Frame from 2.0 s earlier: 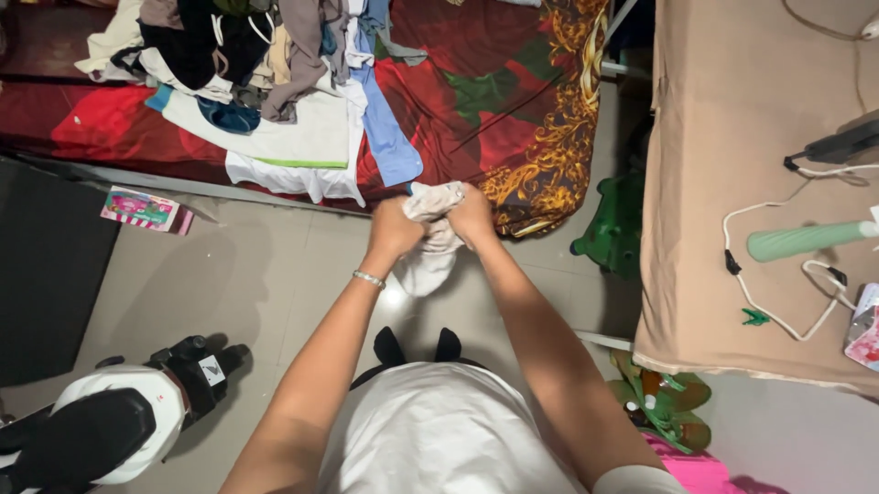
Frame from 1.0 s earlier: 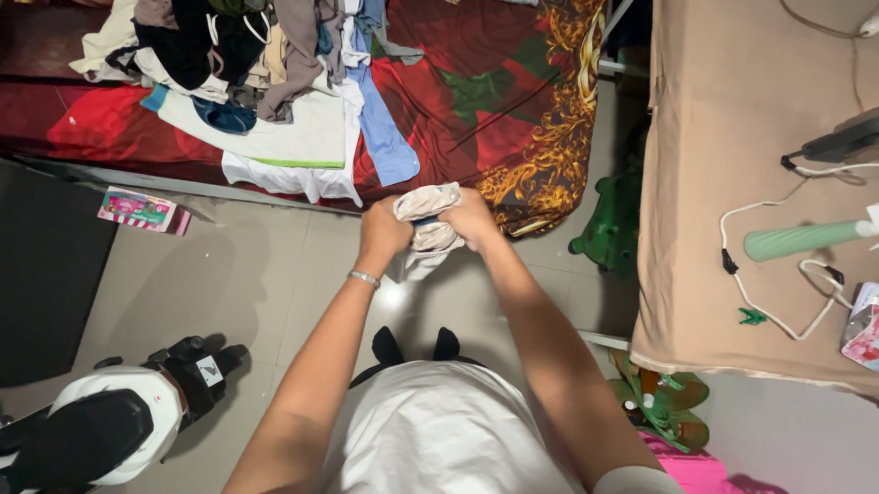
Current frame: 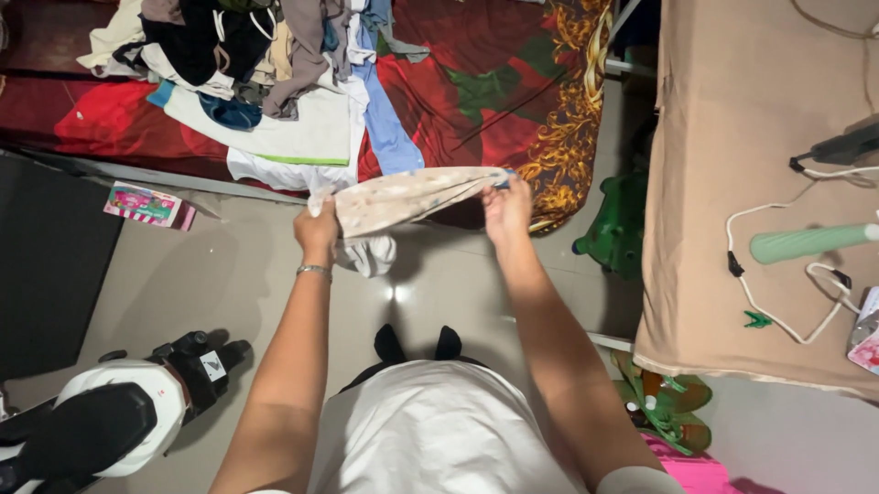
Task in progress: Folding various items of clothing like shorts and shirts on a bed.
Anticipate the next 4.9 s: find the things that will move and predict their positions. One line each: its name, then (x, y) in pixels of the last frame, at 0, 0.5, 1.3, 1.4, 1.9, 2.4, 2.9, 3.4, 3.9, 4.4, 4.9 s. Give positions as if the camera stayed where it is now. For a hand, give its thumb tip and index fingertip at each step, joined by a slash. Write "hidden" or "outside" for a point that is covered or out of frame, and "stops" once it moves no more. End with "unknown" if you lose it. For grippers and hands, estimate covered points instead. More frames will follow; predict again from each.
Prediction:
beige patterned baby pants with blue cuffs: (398, 203) (403, 236) (425, 239) (427, 244) (433, 216) (430, 235) (428, 227) (425, 223) (423, 223) (417, 215) (416, 219)
left hand: (332, 196)/(323, 202) (390, 232)/(387, 209) (385, 225)/(383, 183) (385, 216)/(389, 200) (413, 216)/(417, 206) (425, 213)/(422, 206) (410, 220)/(409, 207) (423, 208)/(418, 191) (414, 203)/(415, 191) (407, 205)/(401, 191) (417, 208)/(411, 194)
right hand: (512, 175)/(511, 179) (426, 211)/(413, 207) (445, 215)/(441, 193) (429, 218)/(424, 200) (438, 211)/(443, 188) (443, 225)/(444, 206) (432, 229)/(438, 208) (434, 214)/(442, 194) (434, 215)/(440, 194) (421, 209)/(432, 191) (422, 214)/(425, 190)

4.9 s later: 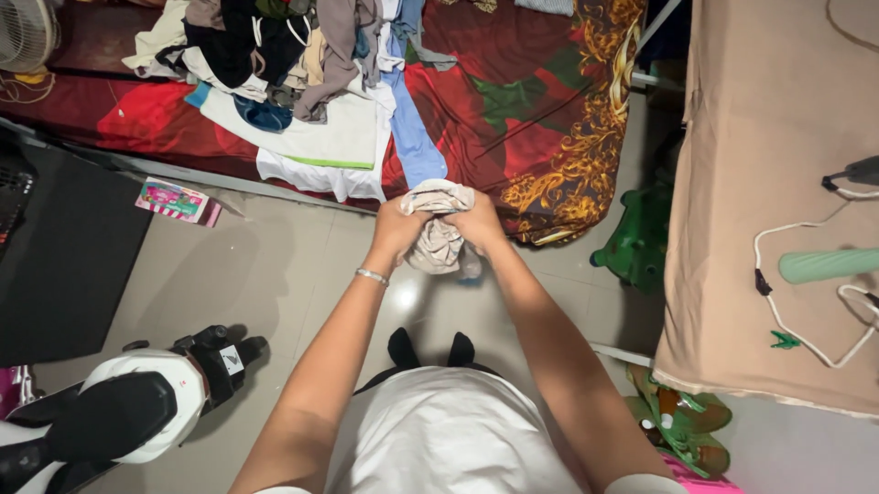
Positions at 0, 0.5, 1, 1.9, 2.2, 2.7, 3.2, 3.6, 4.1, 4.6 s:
beige patterned baby pants with blue cuffs: (437, 224) (430, 230) (422, 227) (421, 237) (430, 223) (439, 241) (434, 229) stops
left hand: (439, 212)/(433, 199) (408, 211)/(409, 193) (436, 187)/(424, 191) (432, 166)/(423, 184) (427, 202)/(408, 212) (421, 201)/(433, 180) (346, 186)/(356, 184) (365, 190)/(365, 200) (367, 195)/(377, 197) (368, 186)/(373, 192)
right hand: (443, 218)/(446, 195) (441, 232)/(434, 207) (453, 189)/(453, 174) (427, 205)/(419, 185) (422, 200)/(422, 199) (456, 207)/(450, 189) (480, 207)/(476, 192) (500, 201)/(493, 194) (505, 198)/(501, 193) (486, 203)/(484, 184)

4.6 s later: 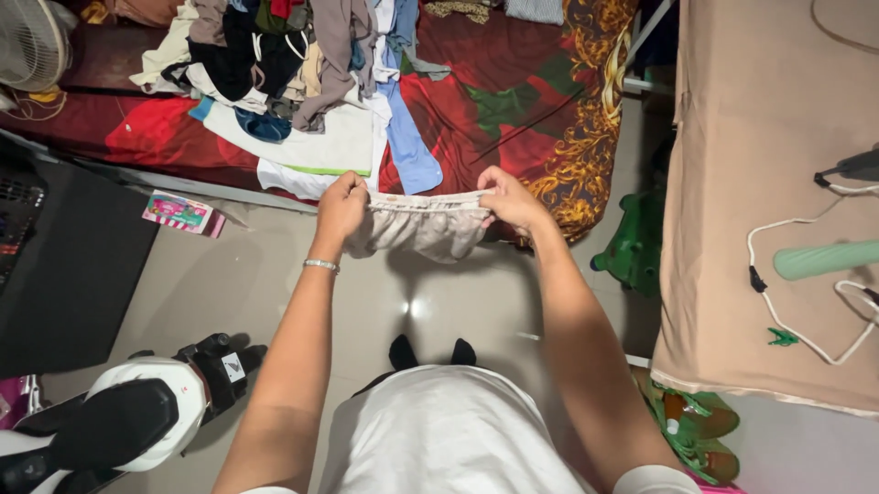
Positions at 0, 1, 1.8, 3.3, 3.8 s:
beige patterned baby pants with blue cuffs: (426, 224) (420, 242) (444, 225) (438, 179) (465, 109)
left hand: (360, 189)/(365, 195) (381, 234)/(367, 234) (429, 223)/(431, 189) (406, 177)/(422, 151) (447, 61)/(462, 56)
right hand: (478, 204)/(476, 185) (464, 220)/(473, 216) (446, 198)/(441, 185) (482, 157)/(480, 146) (509, 71)/(509, 60)

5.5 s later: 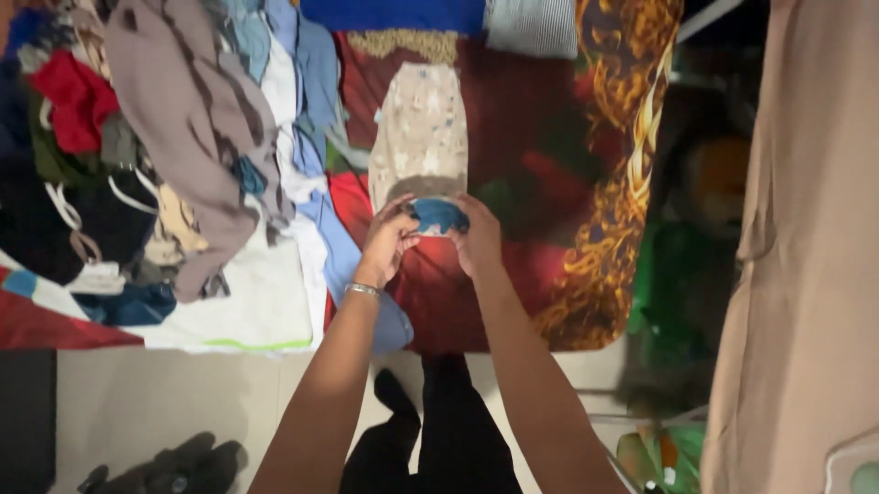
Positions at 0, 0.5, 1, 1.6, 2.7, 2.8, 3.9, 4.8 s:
beige patterned baby pants with blue cuffs: (422, 148) (422, 134) (466, 102) (464, 134) outside outside outside outside
light blue shorts: (250, 38) (250, 38) (250, 38) (250, 38) (250, 38) (250, 38) (250, 38) (204, 37)
left hand: (418, 224)/(414, 194) (427, 149)/(409, 110) (437, 102)/(451, 120) (464, 148)/(434, 153) (501, 29)/outside (525, 38)/(532, 4) (269, 127)/(233, 85) (193, 65)/(183, 78)
right hand: (459, 203)/(462, 196) (436, 157)/(468, 143) (424, 163)/(414, 121) (475, 171)/(504, 162) (569, 31)/outside (530, 46)/(540, 11) (307, 114)/(306, 108) (255, 95)/(258, 99)

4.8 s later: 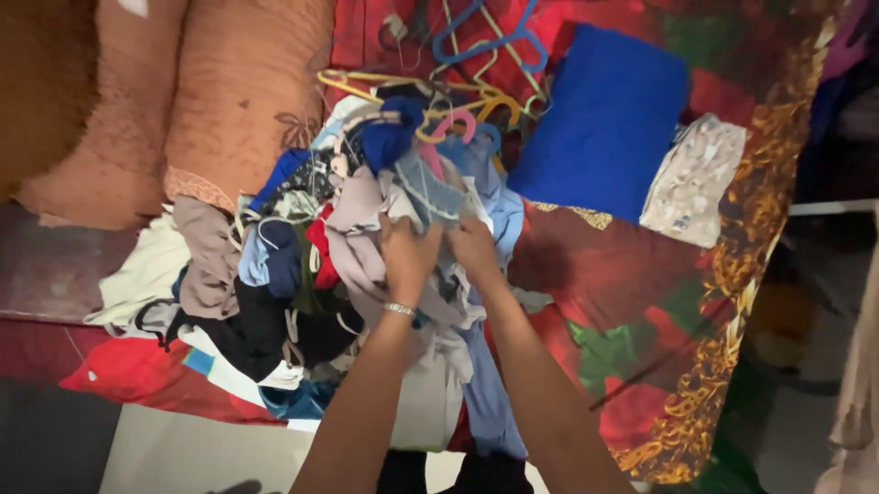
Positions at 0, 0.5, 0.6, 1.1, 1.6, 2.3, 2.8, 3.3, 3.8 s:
light blue shorts: (431, 189) (434, 183) (431, 183) (509, 210) (681, 332) (660, 378) (635, 356) (512, 333) (493, 345)
pink plastic hanger: (442, 140) (438, 144) (450, 147) (584, 156) (719, 276) (710, 368) (663, 365) (634, 371) (560, 231)
left hand: (436, 226)/(415, 226) (427, 224)/(425, 219) (430, 223)/(425, 216) (520, 256)/(488, 235) (660, 372)/(636, 316) (651, 413)/(644, 402) (570, 387)/(564, 374) (488, 330)/(483, 322) (461, 310)/(441, 305)
right hand: (450, 233)/(446, 232) (435, 218)/(440, 229) (454, 221)/(454, 227) (570, 253)/(582, 249) (619, 401)/(619, 390) (642, 358)/(628, 365) (664, 331)/(654, 328) (595, 370)/(609, 328) (556, 217)/(556, 226)

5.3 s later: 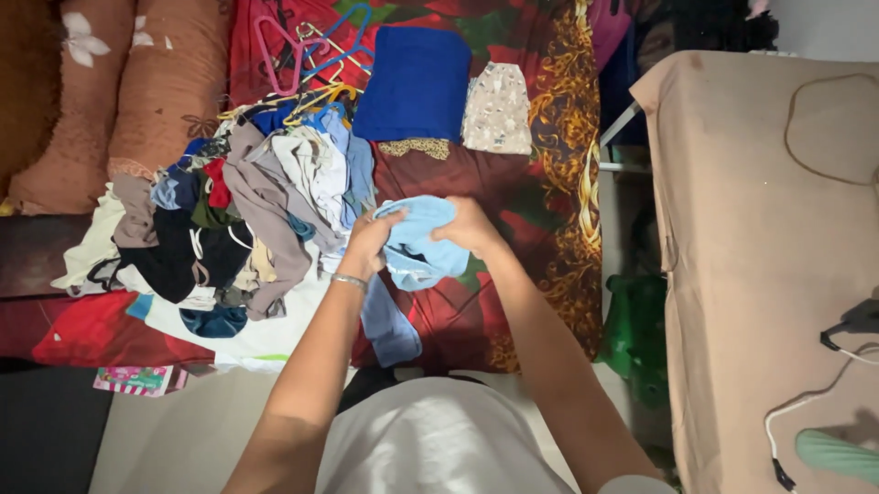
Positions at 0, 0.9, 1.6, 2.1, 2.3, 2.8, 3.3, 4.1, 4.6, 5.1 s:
light blue shorts: (420, 240) (409, 260) (401, 253) (432, 220) (427, 216) (445, 222) (433, 269) (396, 243) (405, 250) (407, 268)
left hand: (411, 209)/(403, 209) (411, 234)/(416, 234) (414, 265)/(404, 236) (420, 255)/(384, 256) (424, 230)/(407, 255) (404, 248)/(397, 235) (415, 261)/(416, 225) (388, 215)/(398, 216) (386, 255)/(389, 226) (374, 207)/(399, 214)
right hand: (428, 238)/(431, 217) (421, 240)/(430, 201) (423, 202)/(417, 219) (432, 200)/(424, 200) (449, 189)/(441, 193) (491, 215)/(493, 203) (433, 256)/(430, 243) (423, 244)/(418, 232) (423, 219)/(420, 216) (408, 216)/(415, 223)

